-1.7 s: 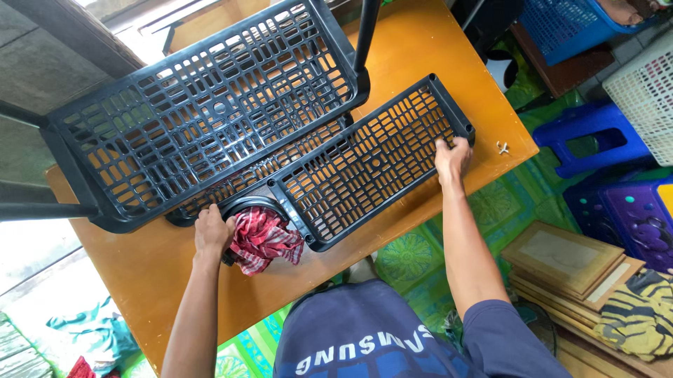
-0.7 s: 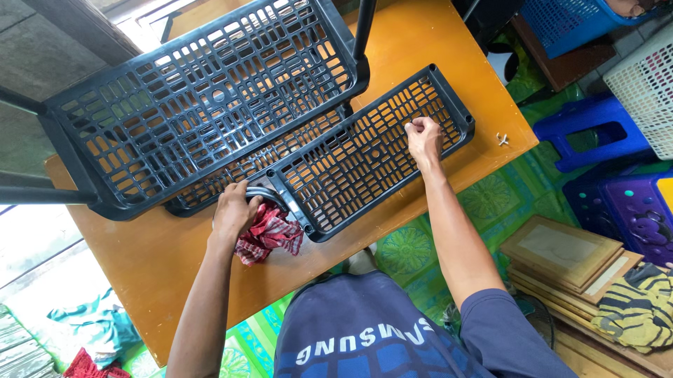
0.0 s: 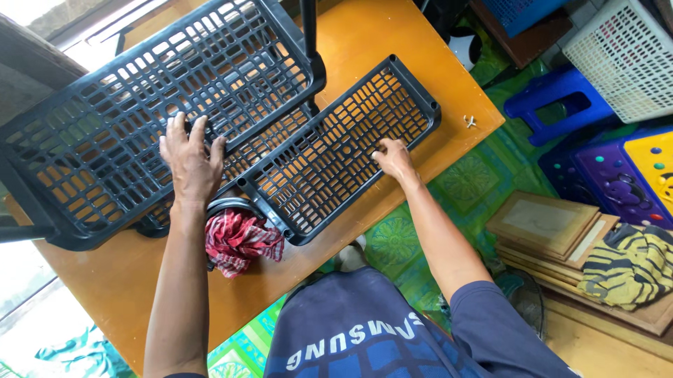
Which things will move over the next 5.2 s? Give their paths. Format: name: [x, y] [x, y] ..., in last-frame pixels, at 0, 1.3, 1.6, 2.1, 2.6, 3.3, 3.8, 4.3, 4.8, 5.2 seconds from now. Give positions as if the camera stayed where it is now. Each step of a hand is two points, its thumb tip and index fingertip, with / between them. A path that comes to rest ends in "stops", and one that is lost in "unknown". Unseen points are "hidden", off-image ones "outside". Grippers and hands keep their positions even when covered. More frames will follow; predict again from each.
large black plastic lattice rack: [168, 111] [177, 120] [181, 125] [161, 128] [146, 118] [146, 118] [146, 118] [174, 109] [189, 94] [222, 67]
black plastic tube: [309, 23] [316, 12] [317, 22] outside [280, 94] [260, 163] [271, 154] hidden hidden hidden
left hand: [223, 139]/[203, 117] [290, 91]/[262, 57] [324, 104]/[292, 60] [317, 113]/[288, 66] [277, 90]/[275, 72] [238, 180]/[237, 178] [245, 179]/[237, 174] [276, 53]/[234, 21] [291, 44]/[251, 9] [329, 36]/outside
right hand: [376, 154]/[382, 145] [289, 17]/[295, 30] [292, 6]/[300, 38] outside [270, 107]/[268, 100] [273, 157]/[273, 146] outside outside outside outside

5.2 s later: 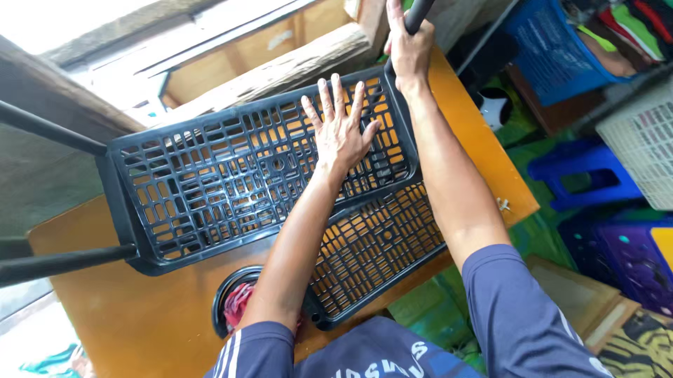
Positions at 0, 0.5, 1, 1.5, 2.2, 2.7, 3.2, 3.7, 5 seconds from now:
large black plastic lattice rack: [269, 168] [300, 156] [301, 152] [303, 157] [304, 160] [303, 159] [301, 154] [297, 163] [316, 151]
black plastic tube: [412, 23] [444, 16] [438, 9] [437, 17] [434, 31] [426, 36] [440, 35] [480, 94] [349, 223]
left hand: [379, 123]/[360, 83] [405, 121]/[388, 79] [406, 117]/[388, 75] [406, 122]/[392, 76] [408, 123]/[392, 78] [406, 122]/[389, 76] [405, 121]/[388, 75] [394, 123]/[385, 82] [286, 221]/[290, 203]
right hand: [395, 5]/[394, 34] [423, 6]/[422, 37] [410, 16]/[423, 36] [425, 1]/[413, 25] [411, 44]/[417, 42] [408, 55]/[415, 46] [430, 13]/[429, 36] [442, 82]/[447, 98] [384, 220]/[390, 201]

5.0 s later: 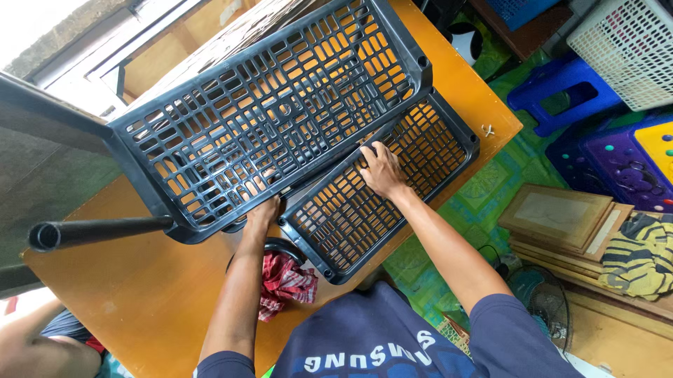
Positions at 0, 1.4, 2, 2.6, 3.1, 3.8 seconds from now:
large black plastic lattice rack: [280, 111] [299, 88] [300, 81] [304, 80] stops
black plastic tube: [328, 174] [316, 148] [316, 148] [316, 148] hidden hidden
black plastic tube: [103, 230] [163, 178] [164, 168] [150, 140] [259, 231] [245, 238]
left hand: [270, 193]/[270, 174] [204, 194]/[176, 186] [203, 175]/[189, 162] [194, 180]/[170, 162] [252, 251]/[253, 236] [125, 113]/[62, 73]
right hand: [363, 167]/[363, 147] [395, 86]/[413, 72] [242, 192]/[228, 153] [252, 187]/[235, 153] [303, 138]/[298, 126] [305, 140]/[297, 126]

